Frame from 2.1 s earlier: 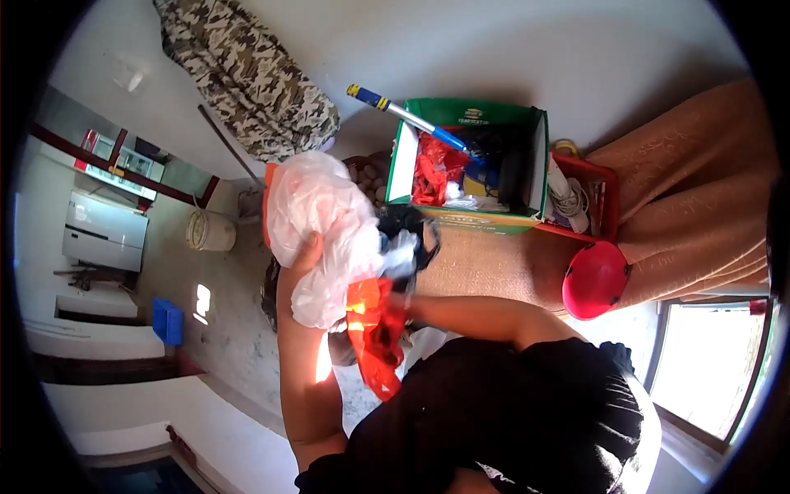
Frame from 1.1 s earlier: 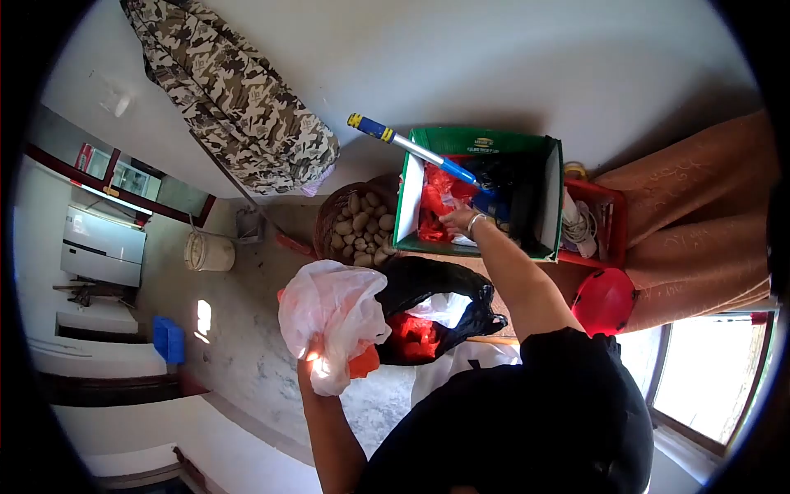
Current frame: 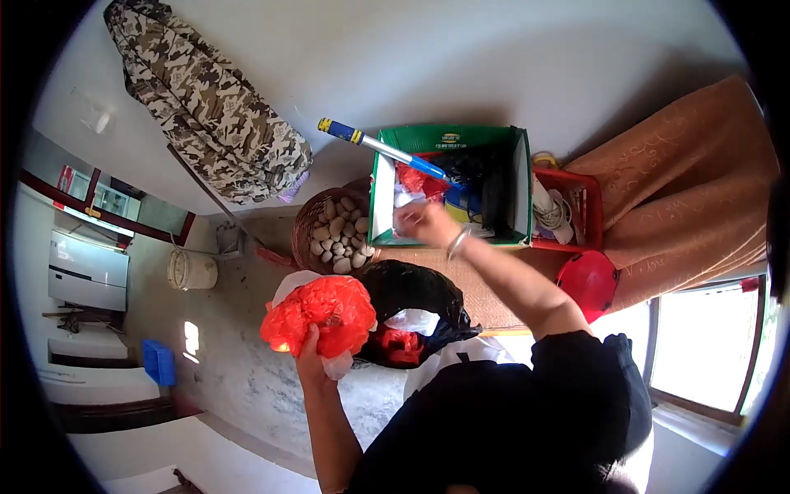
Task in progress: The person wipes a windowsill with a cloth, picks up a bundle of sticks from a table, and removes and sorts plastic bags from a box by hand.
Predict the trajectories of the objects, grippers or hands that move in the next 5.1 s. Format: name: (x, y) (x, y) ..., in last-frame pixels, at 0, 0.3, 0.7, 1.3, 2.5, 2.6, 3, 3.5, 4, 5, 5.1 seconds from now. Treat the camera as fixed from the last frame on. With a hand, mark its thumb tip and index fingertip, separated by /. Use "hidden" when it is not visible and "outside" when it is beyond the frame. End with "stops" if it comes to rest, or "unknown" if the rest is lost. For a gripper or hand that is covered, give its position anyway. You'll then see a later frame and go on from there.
bundle of white and red plastic bags: (318, 319) (316, 326) (320, 322) (322, 317) (327, 280) (323, 279) (320, 284) (325, 290) (333, 284) (354, 268) (354, 269)
crumpled red plastic bag: (321, 314) (313, 310) (316, 300) (322, 294) (283, 269) (274, 265) (266, 267) (273, 276) (280, 279) (306, 289) (306, 296)
translucent white plastic bag: (409, 212) (411, 214) (411, 216) (411, 210) (338, 266) (333, 266) (328, 272) (333, 278) hidden hidden hidden
clear plastic bag: hidden hidden hidden hidden hidden hidden (404, 225) (406, 225) (406, 226) (376, 252) (373, 254)
left hand: (313, 326)/(305, 307) (312, 337)/(306, 319) (313, 332)/(309, 323) (317, 326)/(314, 318) (321, 297)/(315, 285) (315, 296)/(314, 283) (308, 301)/(304, 290) (311, 309)/(312, 300) unknown
right hand: (403, 223)/(395, 217) (432, 226)/(431, 212) (423, 233)/(418, 220) (417, 229)/(414, 217) (378, 219)/(374, 216) (400, 194)/(402, 190) (404, 241)/(404, 232) (420, 241)/(410, 229) (415, 238)/(413, 232) (380, 305)/(363, 297) (376, 316)/(361, 307)

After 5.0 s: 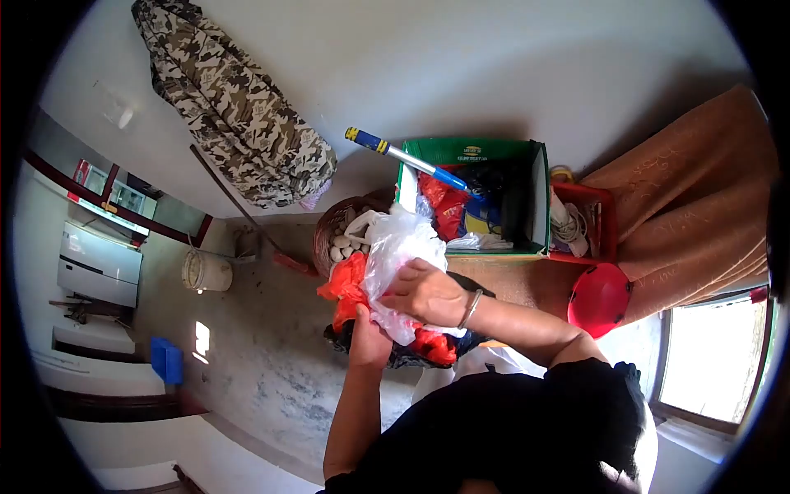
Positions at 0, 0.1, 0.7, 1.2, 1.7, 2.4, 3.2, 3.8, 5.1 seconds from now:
bundle of white and red plastic bags: (380, 272) (380, 273) (363, 291) (367, 292) (347, 288) (349, 283) (346, 281) stops
crumpled red plastic bag: (344, 284) (343, 288) (317, 313) (339, 314) (307, 313) (310, 311) (306, 311) stops
clear plastic bag: (402, 257) (400, 258) (462, 272) (387, 295) (413, 261) (438, 253) (445, 250) (425, 255) (500, 182)
left hand: (364, 300)/(377, 282) (366, 303)/(380, 286) (356, 316)/(353, 302) (380, 325)/(372, 297) (346, 315)/(334, 298) (353, 317)/(345, 299) (350, 319)/(341, 303) (347, 315)/(341, 300) (334, 308)/(329, 296)
right hand: (406, 307)/(390, 299) (401, 318)/(387, 309) (461, 264)/(461, 252) (395, 310)/(389, 288) (449, 239)/(450, 228) (499, 213)/(497, 202) (517, 177)/(509, 175) (447, 258)/(442, 261) (485, 199)/(478, 190)

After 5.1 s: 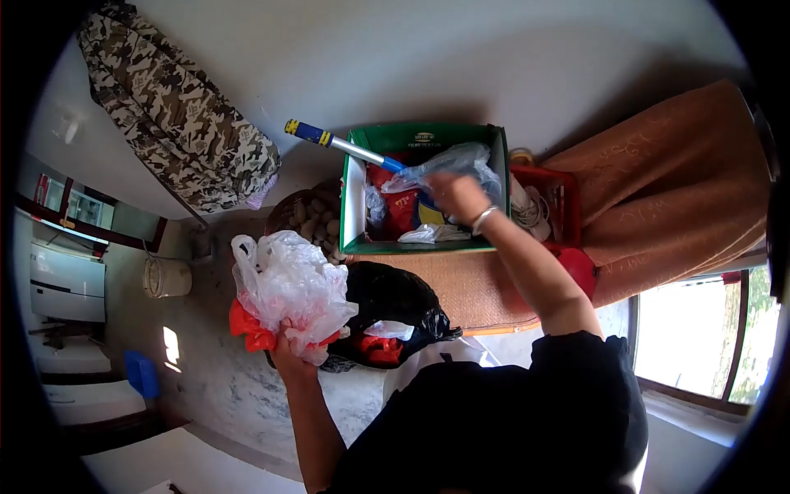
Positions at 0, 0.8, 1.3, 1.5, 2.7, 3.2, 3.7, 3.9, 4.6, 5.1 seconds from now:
bundle of white and red plastic bags: (289, 294) (296, 282) (289, 296) (280, 293) (279, 280) (277, 284) (277, 292) (275, 291) (277, 289) (270, 285)
crumpled red plastic bag: (251, 326) (257, 312) (259, 319) (250, 320) (238, 301) (234, 317) (231, 326) (228, 329) (228, 328) (226, 323)
clear plastic bag: (454, 170) (455, 177) (455, 177) (455, 177) (455, 177) (451, 184) (455, 170) (439, 204) (484, 162) (455, 221)
opaque white plastic bag: (422, 233) (375, 209) (301, 287) (290, 290) (281, 288) (280, 299) (275, 309) (269, 305) (268, 303) (267, 298)
small bluish clear plastic bag: (374, 205) (374, 205) (374, 205) (374, 205) (416, 222) (465, 209) (478, 213) (464, 220) (504, 186) (484, 229)
left hand: (284, 322)/(278, 308) (294, 312)/(286, 299) (288, 325)/(291, 301) (275, 313)/(278, 299) (255, 303)/(269, 288) (257, 314)/(272, 298) (258, 320)/(273, 300) (255, 325)/(269, 303) (257, 323)/(271, 304) (247, 317)/(264, 296)
right hand: (438, 191)/(430, 181) (394, 199)/(381, 187) (320, 328)/(306, 318) (318, 297)/(315, 295) (420, 216)/(418, 214) (478, 194)/(482, 194) (484, 197)/(482, 189) (474, 204)/(473, 199) (516, 190)/(516, 181) (467, 234)/(461, 211)

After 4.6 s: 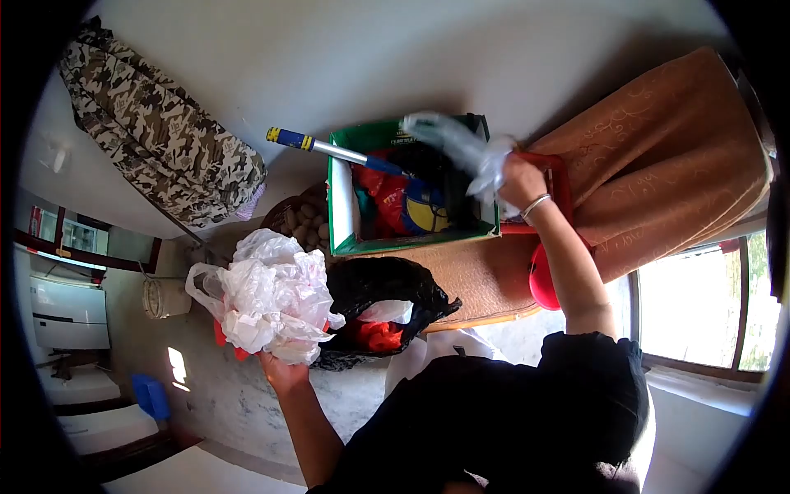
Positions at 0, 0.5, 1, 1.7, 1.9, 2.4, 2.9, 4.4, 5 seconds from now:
bundle of white and red plastic bags: (272, 296) (265, 293) (261, 291) (271, 289) (269, 292) (264, 302) (254, 295) (284, 291) (288, 293)
crumpled red plastic bag: (227, 340) (224, 334) (222, 330) (230, 333) (231, 335) hidden hidden (242, 324) (250, 319)
clear plastic bag: (467, 151) (443, 213) (433, 213) stops
opaque white plastic bag: (264, 311) (262, 306) (257, 305) (265, 305) (263, 307) (252, 317) (242, 309) (280, 300) hidden
small bluish clear plastic bag: (489, 173) (475, 220) hidden hidden hidden hidden hidden hidden hidden
small black plastic bag: (427, 163) (427, 163) (419, 151) (370, 188) (346, 288) (364, 309) hidden hidden hidden
large red plastic bag: (381, 190) (381, 190) (381, 190) (381, 190) (381, 190) (381, 190) (381, 190) (335, 178) (281, 261)
left hand: (255, 332)/(267, 312) (244, 327)/(259, 305) (241, 323)/(257, 303) (254, 320)/(267, 292) (259, 325)/(269, 304) (245, 341)/(260, 314) (240, 333)/(250, 314) (277, 318)/(280, 301) (290, 327)/(292, 299)
right hand: (502, 176)/(501, 167) (457, 225)/(450, 202) (437, 157)/(434, 147) (397, 200)/(380, 172) (376, 283)/(356, 270) (381, 294)/(371, 288) (346, 264)/(338, 263) (373, 207)/(359, 177) (336, 348)/(307, 314)

